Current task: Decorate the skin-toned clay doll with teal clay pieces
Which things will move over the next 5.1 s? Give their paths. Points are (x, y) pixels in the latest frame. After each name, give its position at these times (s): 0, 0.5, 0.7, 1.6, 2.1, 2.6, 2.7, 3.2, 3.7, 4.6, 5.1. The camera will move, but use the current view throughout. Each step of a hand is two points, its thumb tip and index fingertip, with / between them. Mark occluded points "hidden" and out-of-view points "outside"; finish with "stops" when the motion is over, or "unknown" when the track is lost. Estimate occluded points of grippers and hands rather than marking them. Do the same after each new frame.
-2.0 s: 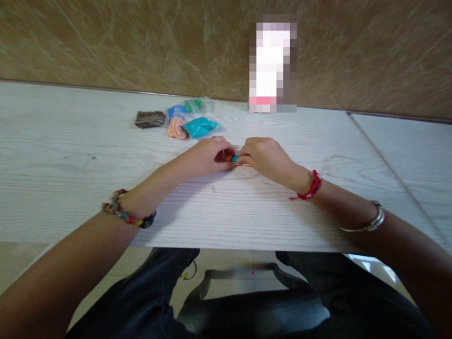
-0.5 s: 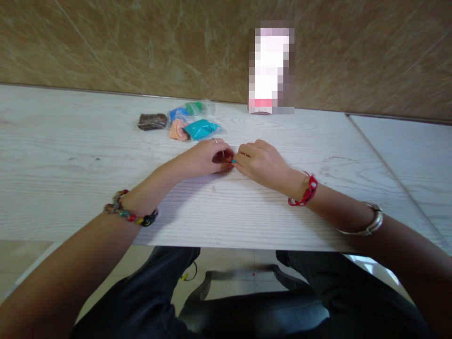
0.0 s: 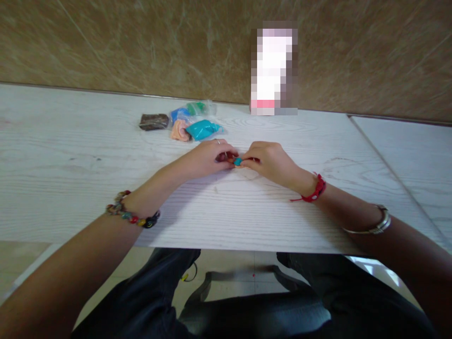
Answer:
skin-toned clay doll with teal top: (241, 164) (243, 165) (242, 164) (241, 162) (242, 154) (242, 152) (242, 152) (241, 149) (235, 155) (254, 159) (260, 158)
tiny teal clay scrap: hidden hidden hidden hidden (218, 145) (218, 145) (218, 145) (218, 145) (220, 146) (223, 148) (263, 130)
left hand: (234, 164)/(238, 160) (235, 165)/(239, 155) (235, 164)/(239, 156) (238, 166)/(236, 161) (237, 156)/(235, 151) (237, 155)/(235, 148) (236, 153)/(235, 147) (237, 149)/(234, 146) (226, 153)/(221, 146) (220, 150)/(221, 151) (260, 138)/(255, 130)
right hand: (241, 162)/(240, 164) (243, 160)/(241, 162) (241, 163)/(241, 166) (243, 161)/(245, 164) (240, 160)/(240, 153) (238, 155)/(240, 154) (238, 154)/(239, 153) (240, 151)/(239, 153) (243, 162)/(244, 164) (263, 170)/(270, 172) (264, 146)/(261, 135)

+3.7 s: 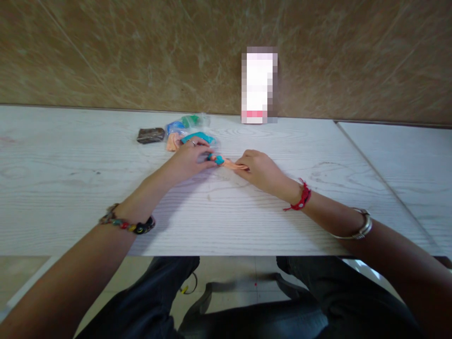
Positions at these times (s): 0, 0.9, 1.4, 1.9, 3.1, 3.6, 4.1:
skin-toned clay doll with teal top: (227, 164) (245, 167) stops
tiny teal clay scrap: (213, 157) (216, 158) (251, 140) (252, 158) (260, 163) hidden hidden
left hand: (219, 162)/(215, 156) (213, 160)/(214, 161) (249, 147)/(244, 141) (252, 155)/(246, 146) (221, 156)/(216, 154) (225, 154)/(220, 154) (225, 154)/(220, 155)
right hand: (236, 170)/(237, 172) (255, 177)/(262, 178) (254, 155)/(251, 145) (249, 162)/(247, 159) (264, 164)/(258, 164) stops

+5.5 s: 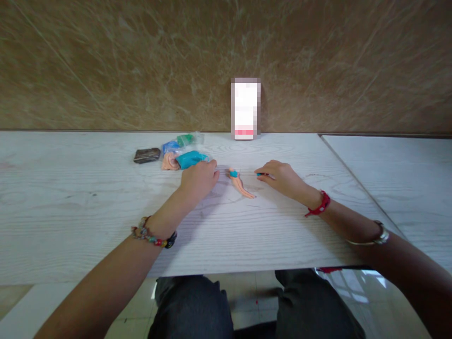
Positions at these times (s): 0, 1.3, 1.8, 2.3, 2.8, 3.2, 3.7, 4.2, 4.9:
bag of teal clay: (191, 159) (191, 159) (191, 159) (191, 159) (195, 158) (197, 160) (201, 162) (204, 163) (207, 164)
left hand: (218, 172)/(213, 171) (218, 171)/(213, 171) (219, 171)/(214, 172) (196, 162)/(188, 151) (199, 163)/(194, 154) (200, 164)/(196, 156) (201, 166)/(201, 159) (204, 167)/(204, 161) (207, 169)/(205, 158)

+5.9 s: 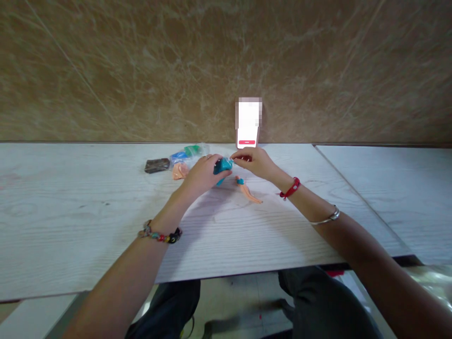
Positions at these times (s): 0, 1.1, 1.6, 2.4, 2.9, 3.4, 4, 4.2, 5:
bag of teal clay: (222, 167) (227, 172) (227, 172) (221, 166) (216, 171) (207, 175) (207, 175) (207, 175) (210, 171)
left hand: (229, 171)/(224, 164) (235, 177)/(229, 168) (233, 175)/(227, 166) (229, 170)/(221, 165) (220, 174)/(214, 167) (190, 157)/(183, 152) (193, 165)/(190, 157) (196, 164)/(193, 156) (213, 179)/(209, 171)
right hand: (234, 161)/(228, 162) (241, 170)/(235, 173) (235, 165)/(236, 165) (231, 163)/(227, 164) (241, 151)/(235, 154) (233, 158)/(231, 162) (225, 166)/(223, 167) (228, 166)/(226, 168) (218, 167)/(215, 168)

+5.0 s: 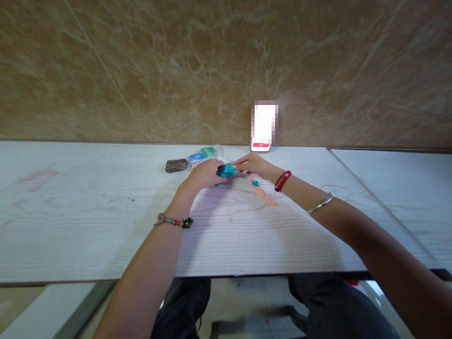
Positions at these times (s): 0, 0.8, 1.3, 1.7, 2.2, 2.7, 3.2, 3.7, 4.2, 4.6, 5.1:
bag of teal clay: (225, 171) (226, 172) (226, 170) (226, 168) (218, 164) (216, 164) (218, 164) (208, 166) stops
larger teal clay lump: hidden hidden hidden (240, 163) (282, 140) (349, 129) (284, 179) (284, 188) stops
left hand: (228, 179)/(223, 171) (230, 177)/(223, 171) (230, 175)/(222, 172) (230, 175)/(223, 172) (218, 169)/(212, 163) (211, 168)/(217, 159) (223, 172)/(228, 164) (235, 176)/(241, 168) (234, 176)/(239, 168) stops
right hand: (233, 168)/(230, 168) (230, 174)/(235, 174) (231, 170)/(234, 170) (240, 162)/(243, 163) (283, 139)/(285, 141) (354, 125)/(347, 135) (285, 176)/(284, 173) (282, 192)/(276, 189) (284, 188)/(279, 187) (282, 184)/(278, 186) (285, 186)/(277, 179)

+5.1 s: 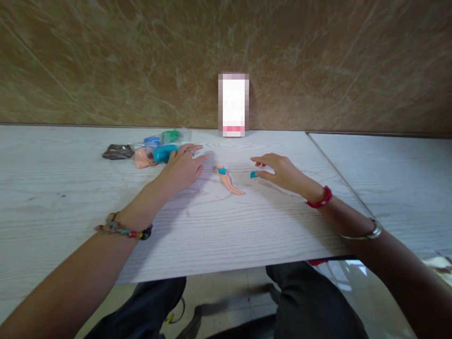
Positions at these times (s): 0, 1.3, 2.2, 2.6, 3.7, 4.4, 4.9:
right hand: (255, 175)/(248, 167) (250, 178)/(247, 178) (251, 175)/(245, 178) (254, 178)/(250, 181) (250, 176)/(248, 177) stops

